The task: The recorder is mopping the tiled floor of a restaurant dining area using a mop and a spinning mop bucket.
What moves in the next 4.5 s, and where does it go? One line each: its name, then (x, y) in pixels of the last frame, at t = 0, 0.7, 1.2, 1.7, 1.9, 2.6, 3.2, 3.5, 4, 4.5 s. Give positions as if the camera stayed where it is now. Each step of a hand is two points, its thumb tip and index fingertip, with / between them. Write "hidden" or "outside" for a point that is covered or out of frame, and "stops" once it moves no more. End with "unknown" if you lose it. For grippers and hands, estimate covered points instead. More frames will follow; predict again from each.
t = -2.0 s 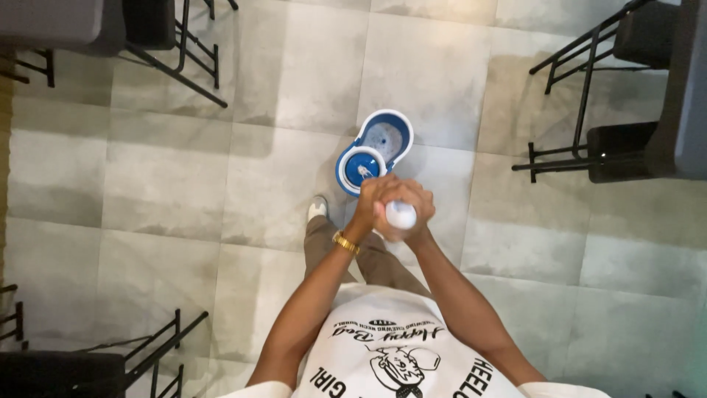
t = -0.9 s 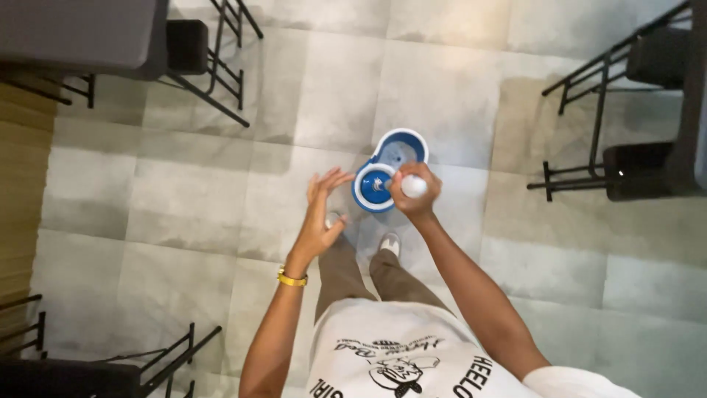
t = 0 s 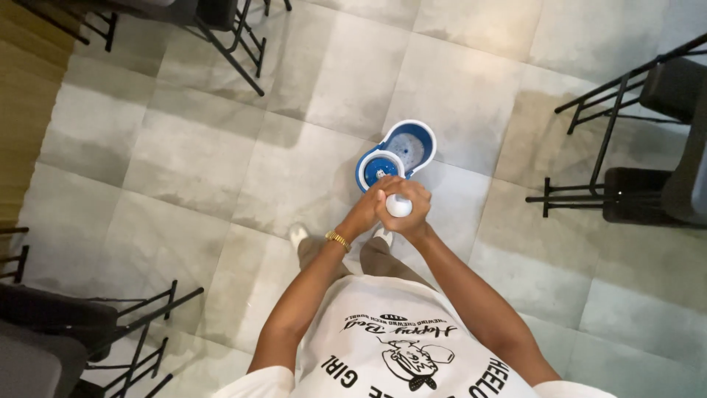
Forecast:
spin mop with blue head and grey-white handle: (389, 189) (163, 215) outside (9, 180) (13, 165) (45, 125) (96, 136) (122, 136) (144, 167) (50, 206)
left hand: (395, 203)/(400, 181) (221, 171)/(220, 164) (76, 201)/(81, 202) (77, 173)/(87, 173) (81, 160)/(85, 160) (112, 132)/(113, 114) (150, 145)/(154, 132) (177, 148)/(181, 132) (218, 188)/(218, 171) (135, 222)/(121, 203)
right hand: (379, 189)/(384, 197) outside outside outside outside outside/(10, 91) (105, 127)/(120, 120) (105, 125)/(114, 135) (120, 177)/(137, 183) (59, 233)/(68, 228)

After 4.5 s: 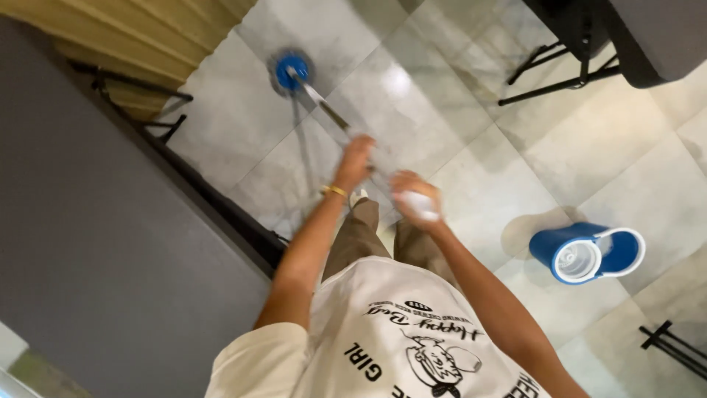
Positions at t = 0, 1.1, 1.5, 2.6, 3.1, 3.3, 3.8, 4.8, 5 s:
spin mop with blue head and grey-white handle: (345, 129) (295, 147) (314, 162) (345, 81) (379, 101) (392, 84) (428, 122) (486, 54) (504, 61)
left hand: (373, 169)/(377, 146) (325, 208)/(319, 202) (355, 238)/(338, 232) (380, 168)/(387, 157) (389, 168)/(396, 150) (396, 173)/(403, 152) (427, 207)/(438, 173) (409, 197)/(412, 179) (398, 200)/(402, 187)
right hand: (393, 198)/(398, 195) (372, 238)/(376, 218) (378, 258)/(377, 259) (358, 187)/(361, 176) (365, 185)/(374, 191) (375, 172)/(384, 185) (418, 199)/(422, 211) (462, 125)/(466, 126) (470, 135)/(476, 136)

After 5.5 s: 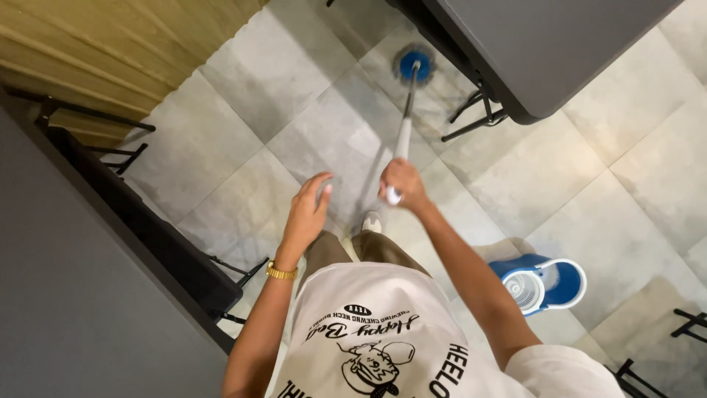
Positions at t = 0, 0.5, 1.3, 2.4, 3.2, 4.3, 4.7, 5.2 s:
spin mop with blue head and grey-white handle: (405, 124) (405, 119) (430, 108) (416, 198) (444, 202) (424, 203) (329, 194) (275, 181)
left hand: (329, 188)/(334, 174) (355, 183)/(357, 161) (355, 185)/(356, 162) (434, 252)/(435, 233) (474, 247)/(475, 231) (497, 236)/(494, 227) (380, 219)/(380, 213) (336, 222)/(340, 207)
right hand: (378, 182)/(384, 186) (351, 158)/(358, 163) (376, 158)/(382, 160) (416, 288)/(424, 290) (544, 279)/(522, 272) (585, 235)/(578, 243) (428, 226)/(412, 231) (340, 236)/(341, 220)

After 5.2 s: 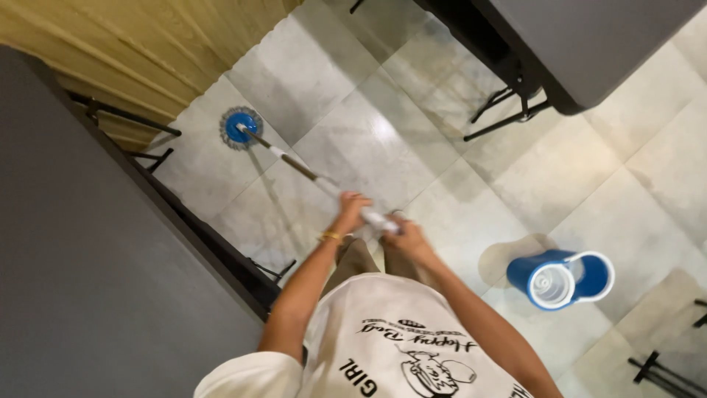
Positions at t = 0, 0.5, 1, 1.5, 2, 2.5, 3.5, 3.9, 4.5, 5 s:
spin mop with blue head and grey-white handle: (315, 178) (384, 202) (313, 153) (377, 209) (290, 172) (279, 205) (220, 230) (293, 215) (207, 230) (307, 211)
left hand: (371, 221)/(375, 205) (429, 259)/(438, 249) (340, 205)/(336, 198) (445, 235)/(450, 219) (346, 191)/(344, 172) (352, 234)/(349, 224) (273, 242)/(270, 238) (376, 228)/(368, 201) (262, 228)/(258, 226) (389, 206)/(381, 195)
right hand: (384, 231)/(383, 215) (431, 291)/(446, 261) (332, 226)/(330, 210) (469, 257)/(460, 233) (368, 198)/(348, 183) (362, 262)/(337, 241) (280, 256)/(268, 251) (383, 224)/(378, 203) (270, 244)/(259, 231) (409, 210)/(396, 187)

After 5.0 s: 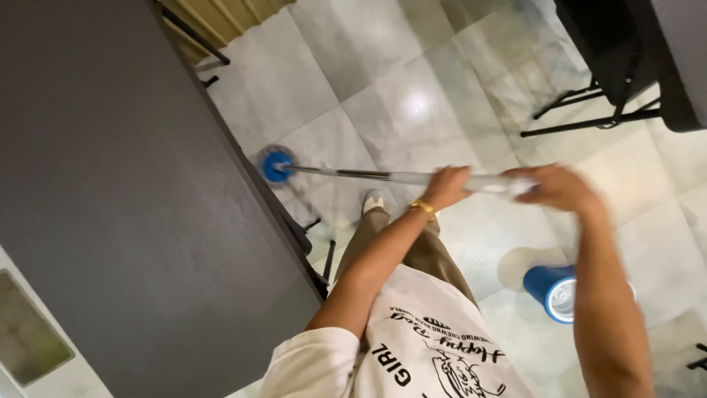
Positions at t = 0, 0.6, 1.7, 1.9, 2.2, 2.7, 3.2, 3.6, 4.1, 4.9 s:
spin mop with blue head and grey-white handle: (389, 177) (355, 190) (356, 215) (356, 211) (429, 245) (407, 208) (419, 245) (447, 277) (429, 190) (459, 196)
left hand: (472, 192)/(467, 178) (416, 197)/(414, 180) (392, 243)/(396, 237) (395, 239)/(395, 233) (459, 288)/(467, 277) (417, 246)/(422, 223) (407, 276)/(419, 230) (437, 301)/(454, 276) (406, 241)/(415, 238) (429, 285)/(434, 248)
right hand: (516, 200)/(502, 172) (446, 199)/(438, 179) (420, 275)/(401, 255) (422, 276)/(407, 251) (503, 339)/(485, 307) (421, 265)/(416, 253) (447, 326)/(441, 304) (474, 384)/(468, 360) (402, 234)/(403, 224) (436, 243)/(443, 234)

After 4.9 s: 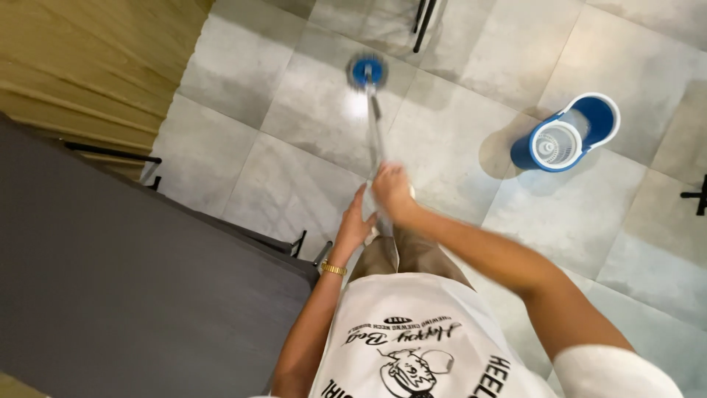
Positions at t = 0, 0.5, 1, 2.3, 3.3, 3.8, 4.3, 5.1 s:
spin mop with blue head and grey-white handle: (378, 127) (394, 146) (410, 139) (456, 213) (403, 247) (414, 243) (453, 224) (404, 198)
left hand: (378, 214)/(365, 180) (355, 223)/(346, 203) (368, 229)/(360, 210) (512, 229)/(511, 209) (451, 272)/(441, 261) (456, 255)/(452, 245) (490, 252)/(496, 240) (441, 220)/(444, 211)
right hand: (385, 179)/(388, 168) (377, 206)/(381, 195) (410, 210)/(415, 188) (594, 260)/(548, 232) (475, 293)/(462, 284) (505, 276)/(477, 268) (548, 284)/(524, 263) (467, 233)/(454, 227)

